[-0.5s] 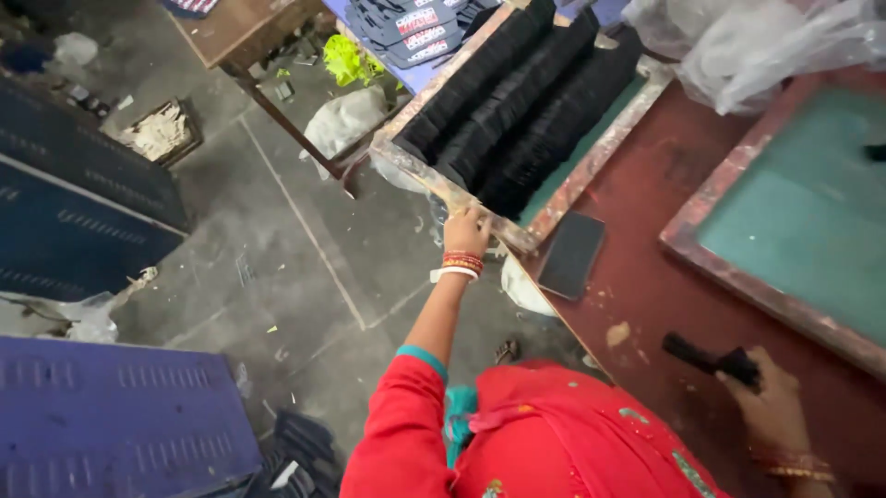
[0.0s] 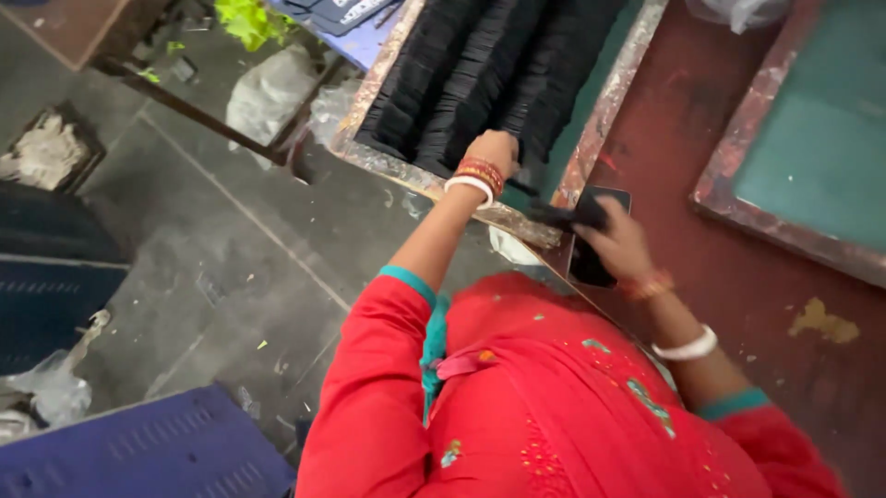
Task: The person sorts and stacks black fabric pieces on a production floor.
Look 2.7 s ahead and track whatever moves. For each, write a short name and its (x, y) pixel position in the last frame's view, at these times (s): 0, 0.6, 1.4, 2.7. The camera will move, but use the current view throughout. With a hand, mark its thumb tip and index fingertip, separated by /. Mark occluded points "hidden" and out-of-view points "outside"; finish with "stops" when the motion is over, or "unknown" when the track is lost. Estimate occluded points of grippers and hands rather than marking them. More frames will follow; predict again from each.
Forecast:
left hand: (516, 166)/(513, 160) (543, 233)/(544, 198) (553, 231)/(537, 189) (504, 240)/(479, 209)
right hand: (578, 230)/(589, 206) (558, 228)/(578, 203) (588, 208)/(590, 196) (682, 242)/(693, 225)

